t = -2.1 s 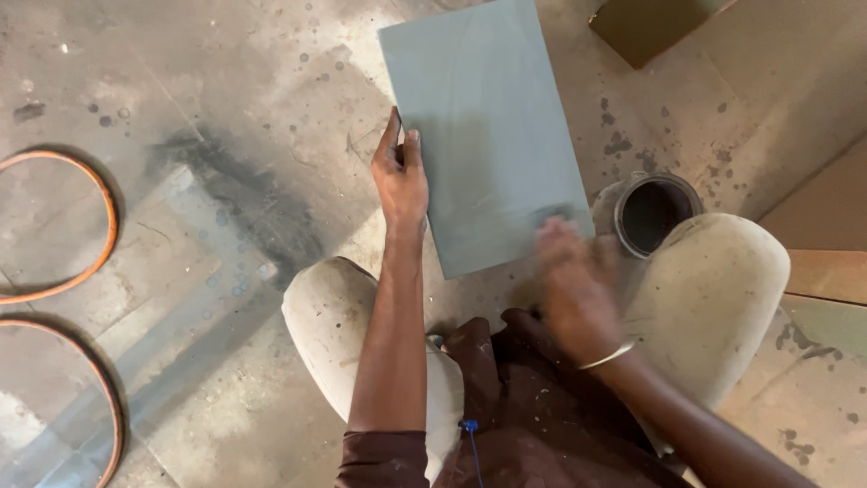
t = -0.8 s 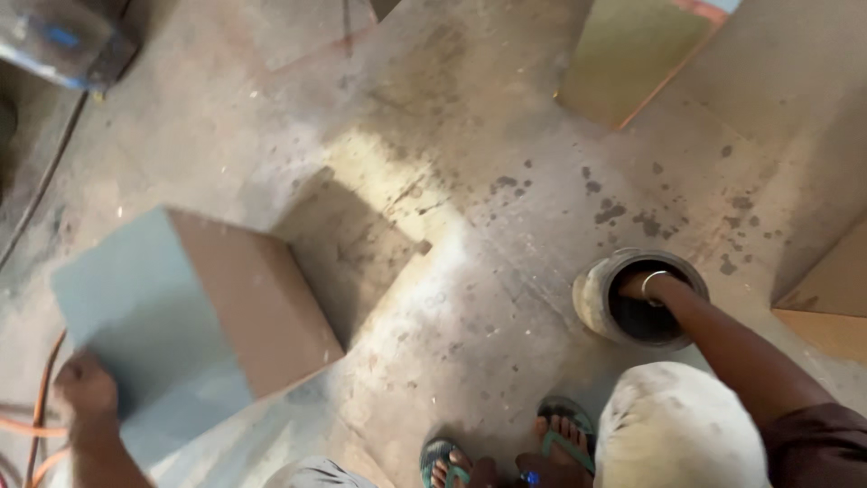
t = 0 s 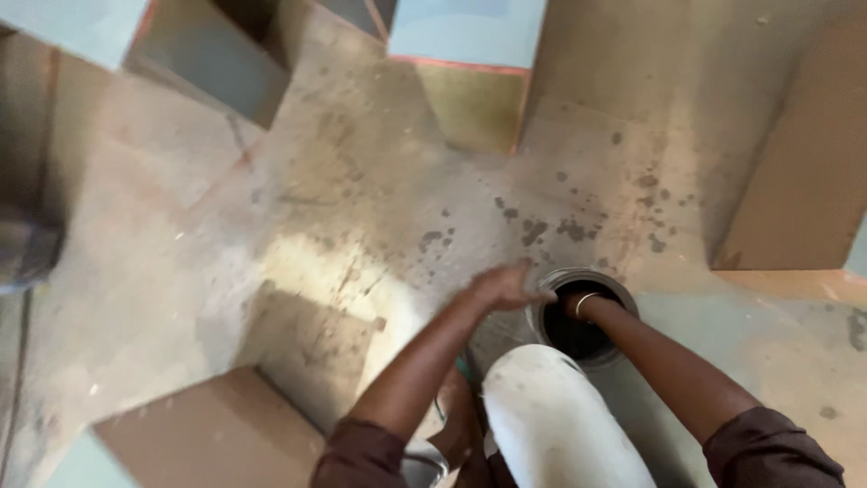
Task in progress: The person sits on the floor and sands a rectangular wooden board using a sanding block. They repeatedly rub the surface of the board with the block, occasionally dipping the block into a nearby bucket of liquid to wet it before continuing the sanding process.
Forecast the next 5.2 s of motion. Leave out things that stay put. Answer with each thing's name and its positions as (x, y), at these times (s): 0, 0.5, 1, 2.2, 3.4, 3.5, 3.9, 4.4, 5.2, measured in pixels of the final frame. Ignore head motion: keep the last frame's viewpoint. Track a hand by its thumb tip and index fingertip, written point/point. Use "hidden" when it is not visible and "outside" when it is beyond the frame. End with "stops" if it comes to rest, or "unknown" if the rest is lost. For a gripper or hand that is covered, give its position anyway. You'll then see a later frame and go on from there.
long grey-topped wooden box: (467, 52) (467, 52) (467, 52) (467, 52) outside outside outside outside outside
small round bucket: (583, 316) (597, 288) (641, 190) (674, 60) (640, 33) stops
left hand: (555, 300)/(530, 253) (566, 260)/(564, 231) (606, 166)/(598, 131) (657, 57)/(644, 32) outside outside outside outside outside
right hand: (559, 315)/(556, 305) (593, 299)/(595, 299) (630, 216)/(629, 214) (644, 129)/(636, 117) outside (462, 17)/outside outside (461, 8)/outside (512, 74)/outside

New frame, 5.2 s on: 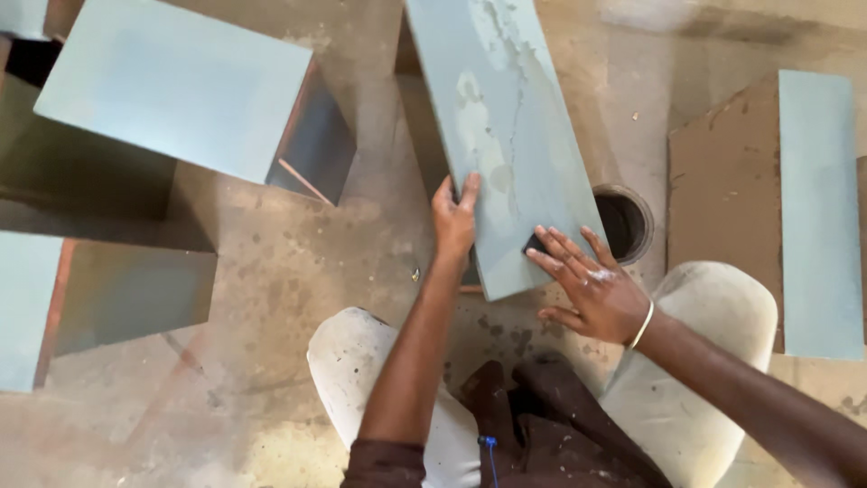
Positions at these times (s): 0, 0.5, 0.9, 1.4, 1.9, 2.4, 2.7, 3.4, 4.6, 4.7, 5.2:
long grey-topped wooden box: (504, 136) (481, 156) (486, 162) (486, 172) (488, 174) (489, 179) (485, 179) (490, 180) (487, 171) (484, 165) (482, 156)
small dark sanding block: (536, 244) (477, 255) (470, 266) (508, 260) (545, 254) (499, 280) (526, 268) hidden hidden hidden hidden
left hand: (473, 177)/(476, 176) (438, 181)/(447, 180) (438, 178)/(427, 173) (436, 178)/(437, 167) (432, 178)/(426, 170) (430, 178)/(431, 166) (430, 180)/(430, 168) (433, 183)/(433, 171) (431, 180)/(436, 169) (426, 178)/(419, 176) (418, 178)/(416, 160)
right hand: (544, 312)/(537, 249) (495, 342)/(482, 256) (490, 346)/(476, 266) (527, 327)/(516, 262) (551, 293)/(528, 258) (534, 298)/(490, 284) (543, 291)/(506, 273) (523, 305)/(476, 285) (466, 166)/(464, 108) (457, 219)/(443, 157) (465, 257)/(450, 195)

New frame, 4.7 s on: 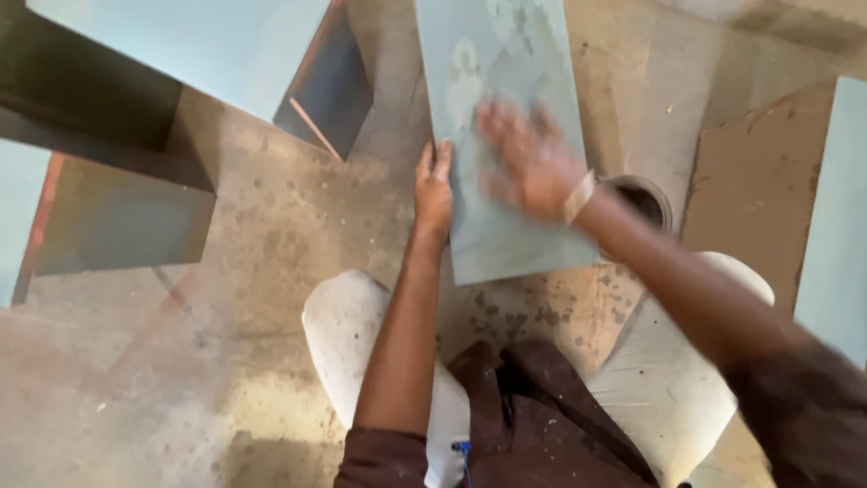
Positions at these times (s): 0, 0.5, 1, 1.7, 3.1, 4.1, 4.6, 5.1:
long grey-topped wooden box: (505, 133) (504, 122) (508, 127) (509, 120) (509, 118) (508, 125) (515, 124) (506, 101)
left hand: (442, 137)/(434, 135) (434, 136)/(434, 117) (436, 140)/(437, 125) (435, 133)/(436, 111) (394, 145)/(446, 117) (399, 148)/(449, 120) (402, 146)/(454, 124) (457, 144)/(459, 138)
right hand: (472, 185)/(467, 115) (474, 227)/(468, 158) (481, 256)/(464, 188) (467, 151)/(453, 91) (462, 178)/(437, 122) (473, 176)/(454, 117) (468, 158)/(450, 103) (521, 267)/(519, 214)

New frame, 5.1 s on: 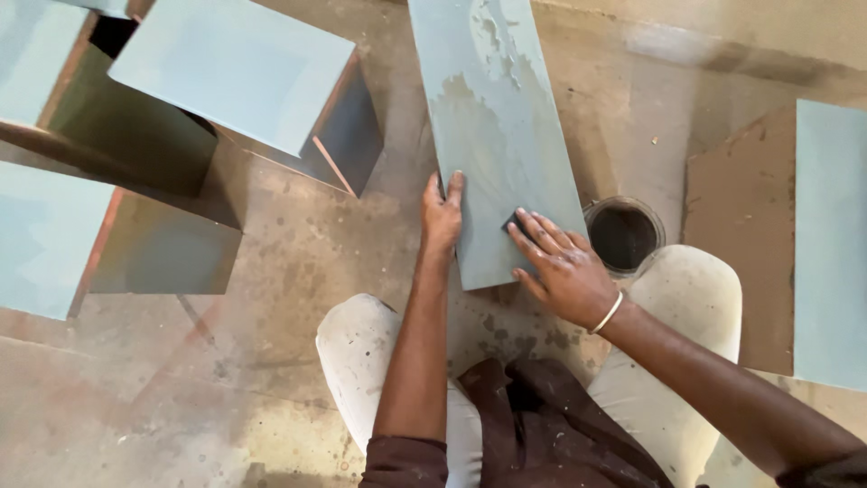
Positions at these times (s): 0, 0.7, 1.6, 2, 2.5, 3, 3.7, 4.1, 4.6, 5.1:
long grey-topped wooden box: (497, 136) (496, 171) (490, 162) (488, 161) (487, 160) (488, 161) (492, 158) stops
left hand: (457, 173)/(459, 170) (454, 231)/(420, 209) (475, 131)/(458, 93) (474, 120)/(458, 82) (474, 116)/(461, 75) (475, 116)/(462, 77) (475, 115)/(462, 74) (475, 114)/(452, 75) stops
right hand: (518, 274)/(513, 227) (464, 135)/(475, 74) (510, 195)/(494, 146) (507, 197)/(497, 146) (499, 162)/(495, 107) (499, 141)/(503, 86) (478, 28)/outside (466, 49)/(471, 6) (449, 32)/outside (417, 53)/(425, 10)

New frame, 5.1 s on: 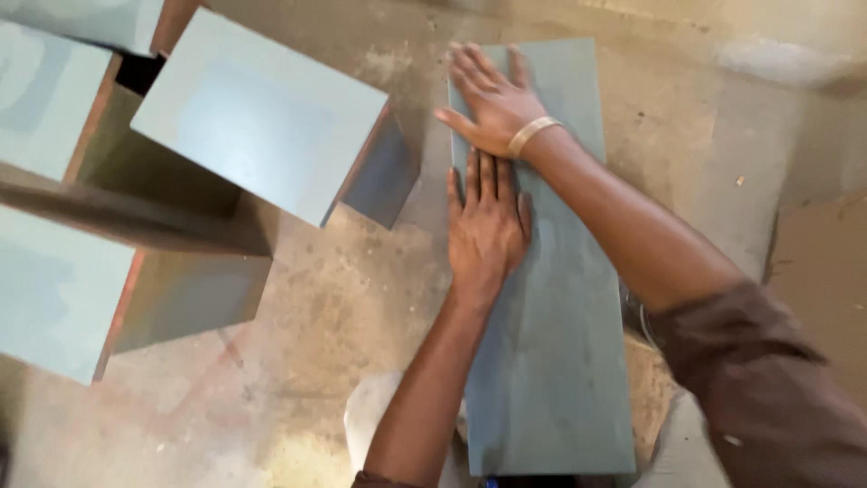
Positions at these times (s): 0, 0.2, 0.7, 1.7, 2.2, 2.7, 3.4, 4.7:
long grey-topped wooden box: (542, 251) (538, 254) (536, 245) (526, 253) (526, 257) (524, 253) (537, 252) (534, 252)
left hand: (523, 192)/(494, 146) (521, 193)/(490, 147) (474, 180)/(461, 149) (446, 186)/(424, 149) (454, 180)/(433, 143) (468, 182)/(441, 144) (382, 175)/(424, 137) (516, 190)/(495, 151)
right hand: (455, 109)/(468, 51) (483, 118)/(485, 64) (510, 310)/(498, 260) (489, 215)/(463, 171) (469, 163)/(446, 114) (466, 113)/(453, 64) (467, 250)/(453, 192) (541, 318)/(527, 256)

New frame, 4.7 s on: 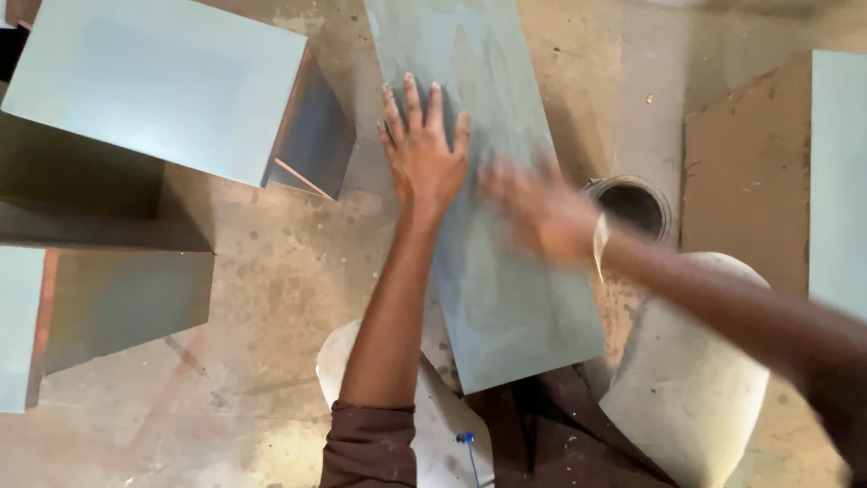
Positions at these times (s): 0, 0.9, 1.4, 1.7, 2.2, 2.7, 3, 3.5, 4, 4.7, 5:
long grey-topped wooden box: (485, 176) (482, 180) (498, 180) (500, 180) (502, 180) (497, 195) (527, 203) (512, 225) (511, 229) (521, 243) (524, 251)
small dark sanding block: hidden (551, 279) hidden hidden hidden hidden hidden (508, 342) (501, 338) (576, 303) (514, 327)
left hand: (458, 115)/(432, 81) (537, 293)/(517, 239) (602, 350)/(584, 277) (563, 173)/(546, 89) (578, 202)/(557, 129) (571, 229)/(556, 168) (617, 390)/(605, 298) (495, 405)/(524, 352) (535, 380)/(512, 325) (624, 381)/(561, 310) (607, 372)/(531, 327)
right hand: (502, 238)/(480, 179) (560, 323)/(570, 263) (581, 179)/(577, 134) (601, 170)/(600, 116) (600, 147)/(602, 98) (577, 186)/(572, 134) (542, 195)/(531, 157) (508, 207)/(485, 172) (486, 223)/(464, 174) stops

